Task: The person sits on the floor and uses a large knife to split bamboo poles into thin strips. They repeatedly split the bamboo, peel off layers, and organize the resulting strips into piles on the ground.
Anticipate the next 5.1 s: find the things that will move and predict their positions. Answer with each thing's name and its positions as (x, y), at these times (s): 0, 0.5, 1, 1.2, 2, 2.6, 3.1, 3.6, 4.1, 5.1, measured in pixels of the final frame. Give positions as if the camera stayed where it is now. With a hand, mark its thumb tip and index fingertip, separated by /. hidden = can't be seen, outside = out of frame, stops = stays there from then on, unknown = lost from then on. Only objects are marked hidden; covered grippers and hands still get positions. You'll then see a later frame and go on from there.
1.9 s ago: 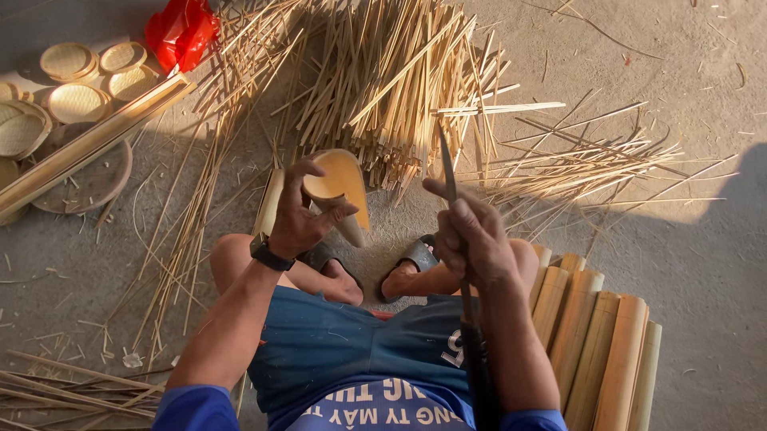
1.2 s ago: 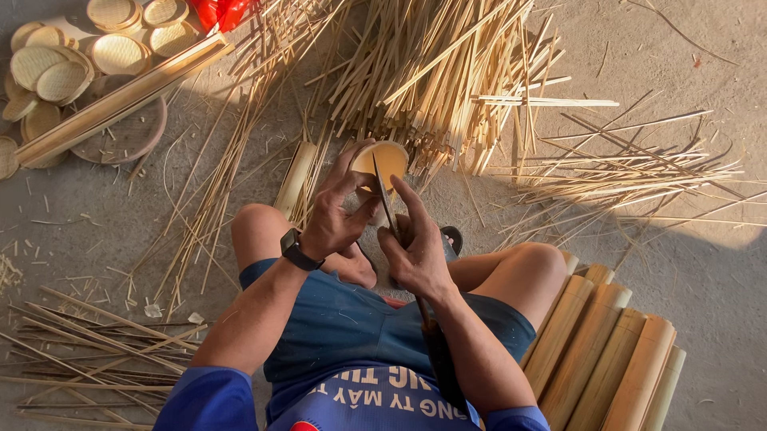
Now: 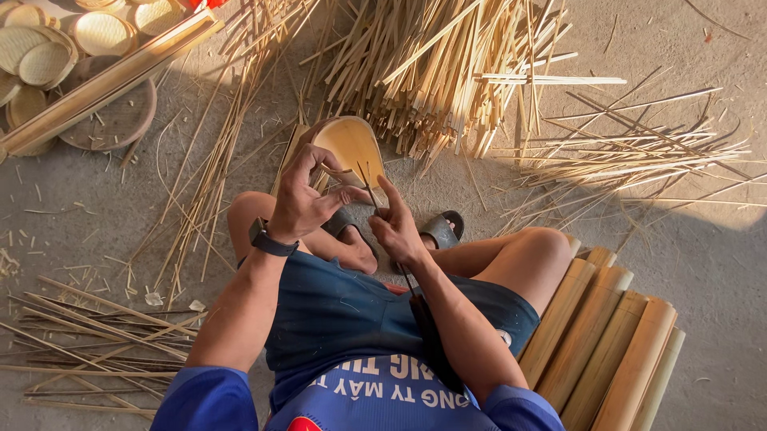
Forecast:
large knife with black handle: (410, 285) (424, 290) (415, 292) (423, 294) (438, 297) (409, 281) (410, 285) (414, 288) (412, 280) (415, 289)
long curved bamboo section: (350, 156) (215, 126) (278, 122) (272, 126) (355, 153) (371, 158) (368, 168) (369, 156) (377, 160) (370, 162)
left hand: (358, 186)/(336, 165) (139, 159)/(111, 128) (195, 125)/(186, 83) (180, 134)/(162, 96) (356, 173)/(350, 160) (369, 193)/(368, 181) (369, 198)/(363, 191) (370, 184)/(364, 173) (375, 200)/(371, 188) (371, 198)/(365, 185)
right hand: (374, 222)/(382, 178) (401, 228)/(401, 204) (400, 240)/(403, 223) (409, 231)/(411, 217) (404, 217)/(411, 167) (381, 226)/(386, 170) (377, 236)/(384, 176) (377, 216)/(386, 164) (389, 232)/(400, 170) (380, 226)/(391, 169)

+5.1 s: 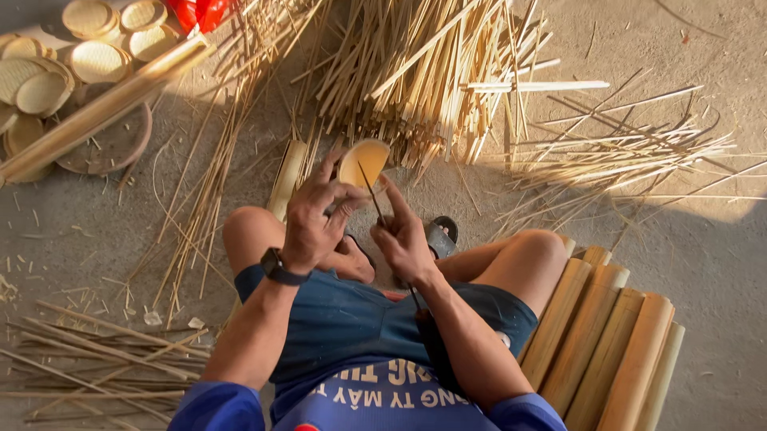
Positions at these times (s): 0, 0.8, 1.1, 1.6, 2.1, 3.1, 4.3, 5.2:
long curved bamboo section: (363, 165) (363, 166) (356, 165) (354, 184) (358, 165) (358, 171) (356, 174) (349, 166)
left hand: (365, 200)/(359, 188) (364, 204)/(358, 197) (361, 206)/(357, 198) (361, 216)/(349, 210) (362, 205)/(359, 194) (371, 213)/(372, 199) (373, 219)/(372, 201) (365, 211)/(364, 197)
right hand: (377, 228)/(386, 171) (383, 241)/(399, 168) (379, 242)/(393, 173) (382, 258)/(395, 186) (389, 243)/(400, 174) (387, 249)/(402, 178) (387, 252)/(406, 179) (389, 245)/(400, 175)

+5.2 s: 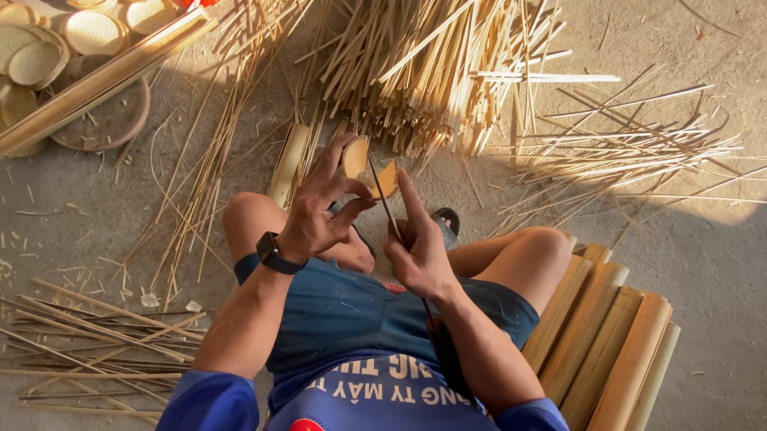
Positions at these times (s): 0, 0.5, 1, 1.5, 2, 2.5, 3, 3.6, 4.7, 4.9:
long curved bamboo section: (355, 160) (349, 174) (347, 173) (346, 176) (340, 175) (336, 171) (338, 174) (334, 182) (339, 192) (339, 182)
left hand: (370, 207)/(369, 193) (377, 215)/(373, 201) (368, 213)/(366, 201) (369, 212)/(368, 202) (368, 203)/(362, 192) (364, 200)/(362, 191) (366, 204)/(363, 195) (365, 209)/(357, 200) (368, 218)/(362, 208) (370, 198)/(365, 189)
right hand: (393, 242)/(406, 171) (388, 251)/(403, 174) (384, 239)/(387, 194) (386, 246)/(406, 171) (382, 237)/(397, 167) (380, 223)/(382, 185) (383, 238)/(400, 163) (373, 237)/(382, 166) (388, 262)/(402, 181) (383, 245)/(397, 166)

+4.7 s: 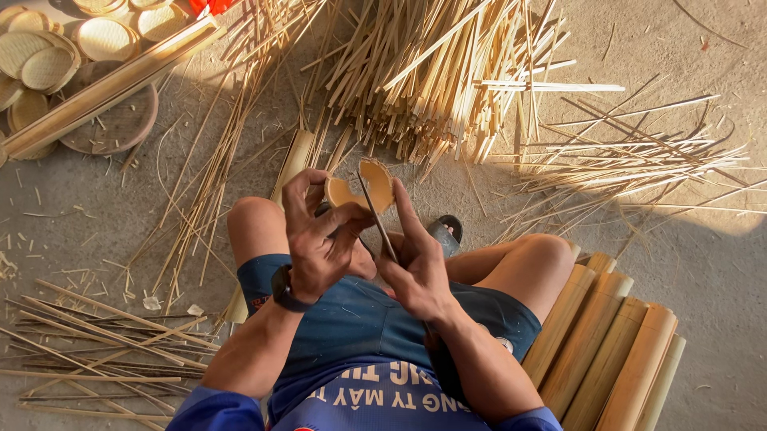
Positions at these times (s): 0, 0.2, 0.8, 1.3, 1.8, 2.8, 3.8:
large knife with black handle: (411, 293) (413, 292) (417, 282) (443, 266) (458, 281) (409, 285) (414, 274)
long curved bamboo section: (342, 193) (341, 183) (345, 165) (333, 168) (340, 189) (347, 205) (348, 188)
split bamboo slat: (376, 186) (376, 177) (378, 168) (379, 161) (462, 184) stops
left hand: (370, 219)/(364, 209) (371, 200)/(367, 190) (364, 183)/(367, 173) (357, 185)/(355, 174) (354, 195)/(354, 184) (366, 216)/(371, 203) (358, 196)/(361, 187)
right hand: (389, 263)/(404, 183) (384, 246)/(399, 168) (392, 227)/(410, 159) (419, 204)/(434, 138) (435, 207)/(441, 175) (387, 248)/(385, 190) (381, 223)/(378, 171)

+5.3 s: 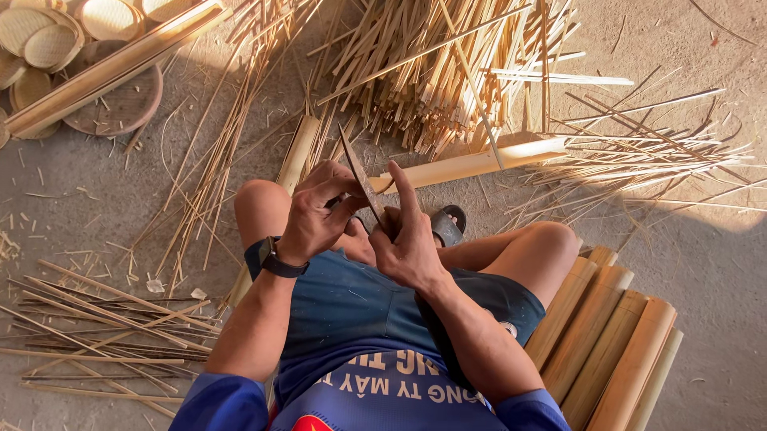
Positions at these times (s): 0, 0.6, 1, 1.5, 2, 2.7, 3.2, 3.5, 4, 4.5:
left hand: (365, 199)/(367, 193) (365, 214)/(365, 207) (366, 194)/(368, 186) (366, 205)/(369, 198) (366, 218)/(368, 211) (368, 204)/(371, 196) (363, 204)/(370, 199) (356, 183)/(363, 180) (359, 180)/(361, 172) (367, 194)/(368, 186)
right hand: (384, 230)/(400, 160) (385, 244)/(398, 173) (393, 219)/(412, 155) (385, 232)/(406, 161) (390, 254)/(408, 176) (387, 234)/(408, 163) (382, 234)/(403, 163) (373, 223)/(396, 155) (381, 206)/(400, 150) (381, 224)/(404, 155)

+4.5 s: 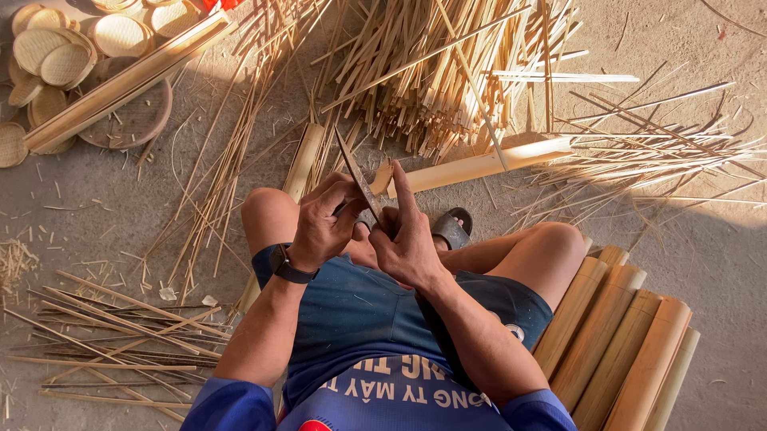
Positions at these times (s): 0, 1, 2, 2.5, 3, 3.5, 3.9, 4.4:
large knife with black handle: (403, 263) (412, 269) (409, 275) (407, 271) (408, 269) (410, 268) (413, 281) (404, 340)
long curved bamboo section: (364, 189) (365, 193) (371, 201) (367, 204) (372, 190) (375, 186) (371, 176) (333, 121)
left hand: (368, 200)/(368, 193) (358, 198)/(360, 192) (368, 218)/(369, 213) (362, 208)/(363, 202) (371, 202)/(368, 194) (367, 208)/(370, 201) (357, 201)/(357, 194) (343, 122)/(322, 100)
right hand: (382, 229)/(403, 161) (380, 226)/(388, 167) (390, 258)/(402, 177) (371, 235)/(391, 167) (391, 236)/(403, 166) (385, 237)/(396, 164) (378, 218)/(383, 183) (353, 336)/(342, 278)

